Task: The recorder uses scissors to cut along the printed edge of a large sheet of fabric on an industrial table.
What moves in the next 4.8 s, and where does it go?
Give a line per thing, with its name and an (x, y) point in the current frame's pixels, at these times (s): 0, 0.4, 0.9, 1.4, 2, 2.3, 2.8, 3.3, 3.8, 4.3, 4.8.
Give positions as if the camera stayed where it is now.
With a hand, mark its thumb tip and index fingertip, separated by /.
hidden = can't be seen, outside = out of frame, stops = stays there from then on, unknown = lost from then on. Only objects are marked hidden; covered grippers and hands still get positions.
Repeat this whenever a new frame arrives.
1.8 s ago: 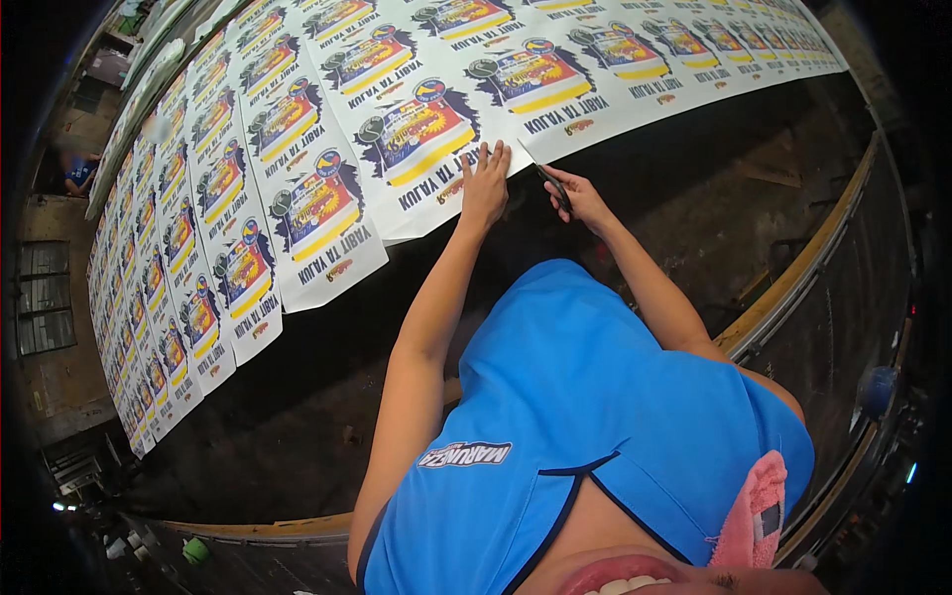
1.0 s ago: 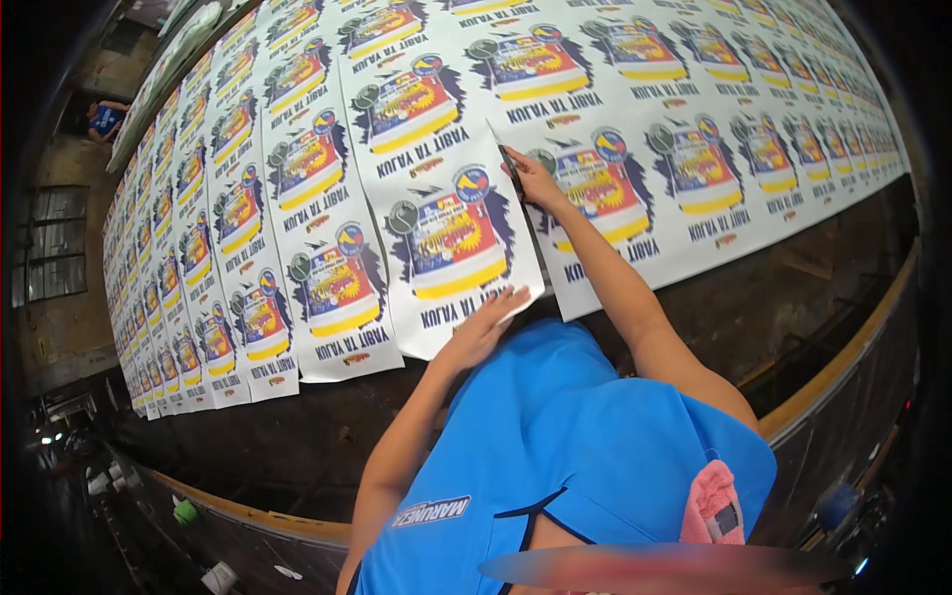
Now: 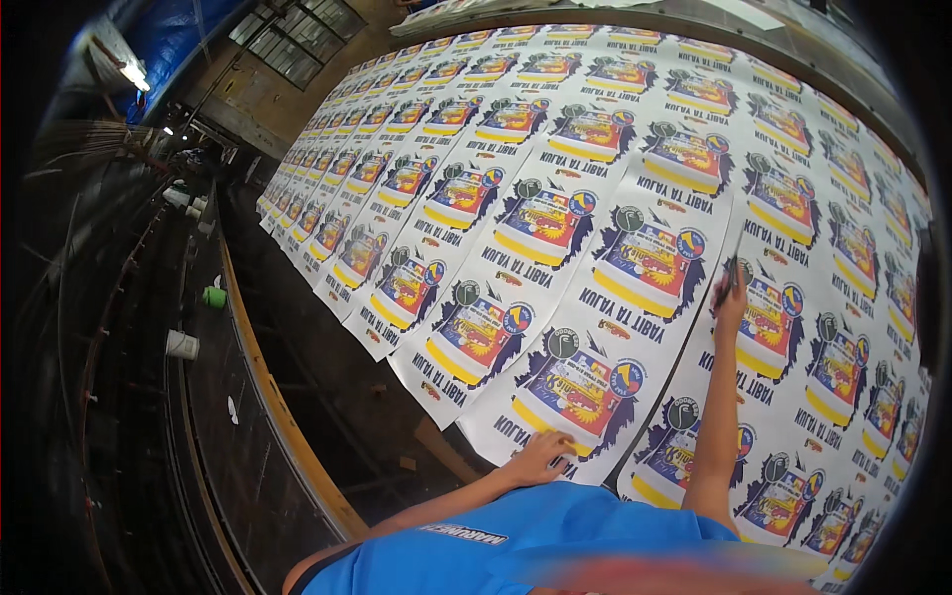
black-handled scissors: (730, 271) (796, 476) (675, 513) (663, 584) outside (674, 591) (680, 585) (685, 565) (767, 447) (856, 291) (831, 360)
left hand: (567, 467)/(576, 453) (575, 467)/(582, 435) (579, 458)/(581, 429) (612, 519)/(627, 504) (667, 543)/(704, 532) (675, 543)/(707, 535) (676, 549)/(705, 539) (660, 560)/(696, 551) (658, 565)/(696, 558) (672, 562)/(686, 550) (682, 538)/(683, 513)
right hand: (729, 279)/(738, 260) (803, 477)/(808, 468) (669, 529)/(688, 506) outside/(675, 576) outside outside/(680, 582) (670, 592)/(689, 572) (681, 569)/(701, 548) (762, 449)/(775, 429) (816, 273)/(814, 262) (838, 358)/(843, 341)

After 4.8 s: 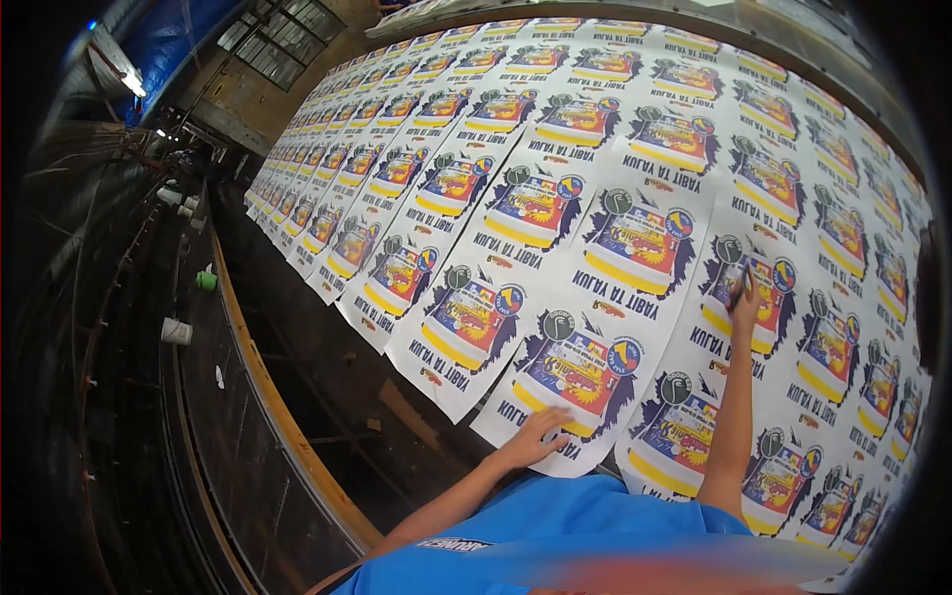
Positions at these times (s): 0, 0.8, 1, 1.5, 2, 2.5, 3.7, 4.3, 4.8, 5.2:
black-handled scissors: (739, 286) (756, 511) (739, 546) (696, 582) (684, 556) (677, 561) (767, 381) (816, 249) (840, 397) (859, 488)
left hand: (569, 443)/(573, 422) (564, 455)/(564, 403) (580, 463)/(581, 411) (591, 468)/(593, 416) (668, 537)/(700, 515) (678, 525)/(703, 513) (670, 539)/(684, 529) (667, 523)/(669, 518) (675, 515)/(672, 479) (676, 524)/(672, 471)
right hand: (746, 283)/(750, 266) (751, 517)/(771, 502) (732, 555)/(750, 542) (687, 586)/(709, 572) (677, 565)/(686, 545) (671, 570)/(683, 551) (765, 388)/(772, 369) (811, 251)/(811, 235) (845, 402)/(856, 386) (864, 486)/(871, 482)

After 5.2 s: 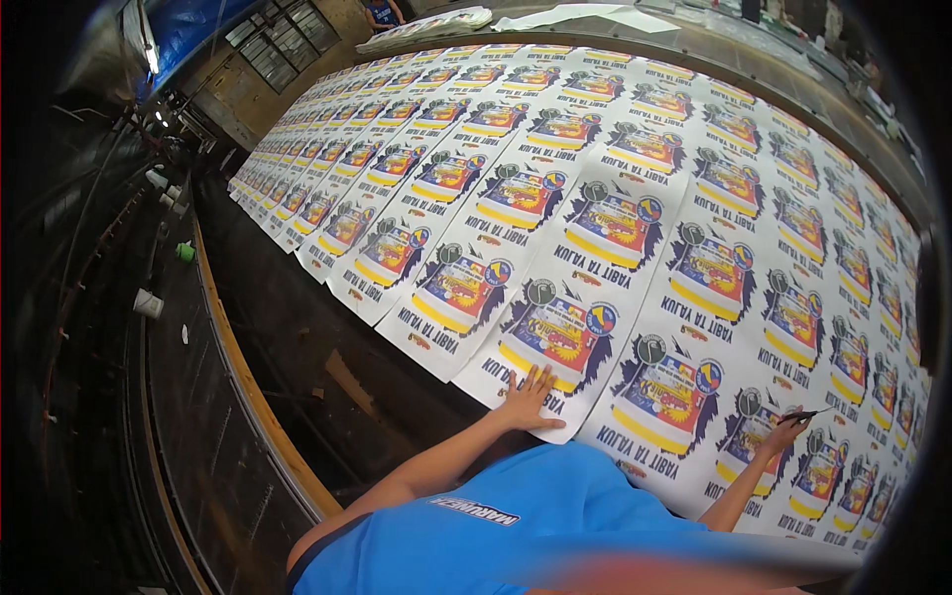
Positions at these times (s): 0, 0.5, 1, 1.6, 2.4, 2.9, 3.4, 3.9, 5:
black-handled scissors: (796, 416) (797, 454) (798, 444) (695, 543) (657, 535) (663, 538) (673, 509) (718, 411) (765, 239)
left hand: (562, 427)/(553, 375) (568, 426)/(552, 365) (620, 470)/(639, 437) (652, 478)/(686, 458) (651, 479)/(682, 454) (656, 474)/(683, 449) (655, 479)/(685, 458) (649, 487)/(679, 466) (666, 487)/(665, 467)
right hand: (800, 412)/(810, 410) (787, 454)/(803, 454) (785, 454)/(801, 452) (683, 554)/(689, 540) (648, 546)/(652, 534) (660, 546)/(655, 535) (666, 514)/(679, 494) (713, 419)/(724, 400) (767, 243)/(767, 232)

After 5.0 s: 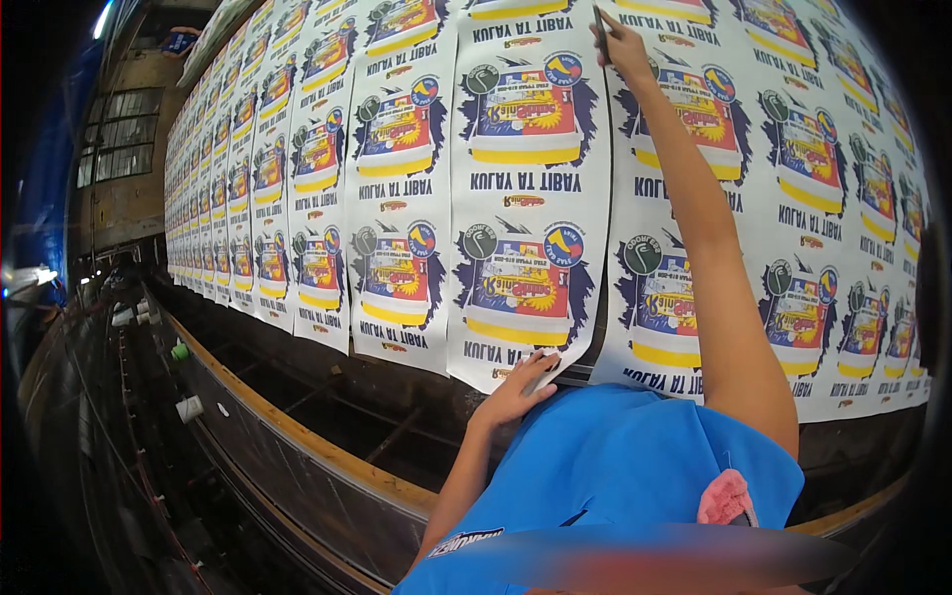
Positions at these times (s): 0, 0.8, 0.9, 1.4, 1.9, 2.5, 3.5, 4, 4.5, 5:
black-handled scissors: (599, 27) (748, 345) (733, 389) (717, 444) (722, 420) (767, 245) (815, 174) (845, 335) (797, 461) (809, 437)
left hand: (554, 388)/(558, 358) (586, 367)/(560, 327) (582, 362)/(557, 325) (690, 406)/(712, 383) (688, 409)/(721, 396) (686, 427)/(715, 407) (692, 393)/(674, 350) (726, 392)/(729, 345) (776, 400)/(804, 384) (781, 414)/(806, 403)
right hand: (603, 31)/(601, 15) (745, 354)/(755, 328) (730, 393)/(740, 367) (708, 460)/(714, 434) (716, 434)/(729, 406) (761, 249)/(768, 221) (816, 188)/(819, 157) (839, 348)/(852, 322) (798, 471)/(798, 445) (806, 448)/(814, 421)

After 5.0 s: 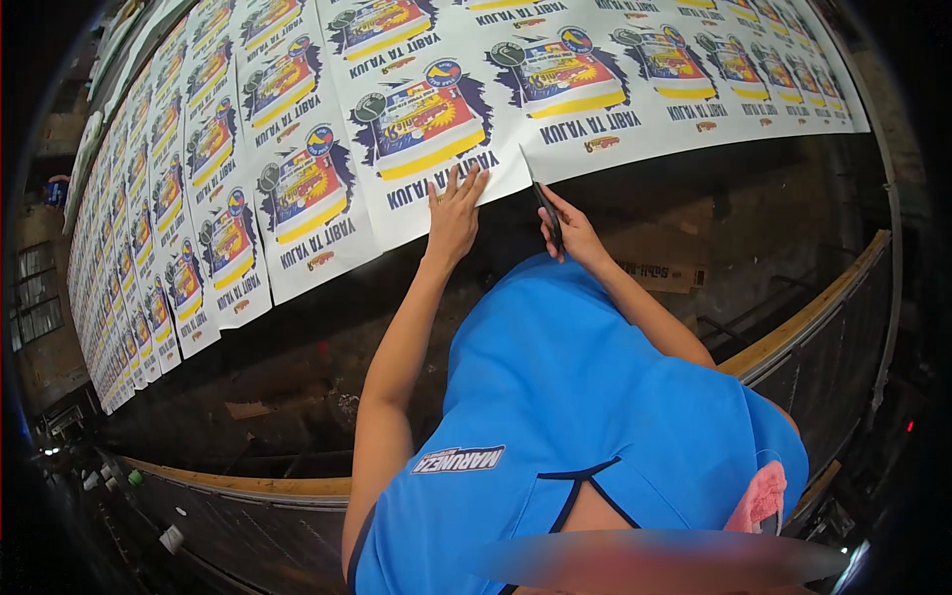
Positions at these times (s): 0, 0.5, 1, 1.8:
black-handled scissors: (543, 202) (504, 93) outside (527, 15)
left hand: (472, 204)/(487, 171) (464, 212)/(482, 173) (468, 216)/(478, 182) (493, 193)/(458, 169)
right hand: (543, 212)/(541, 185) (497, 91)/(496, 79) outside (531, 17)/(523, 7)

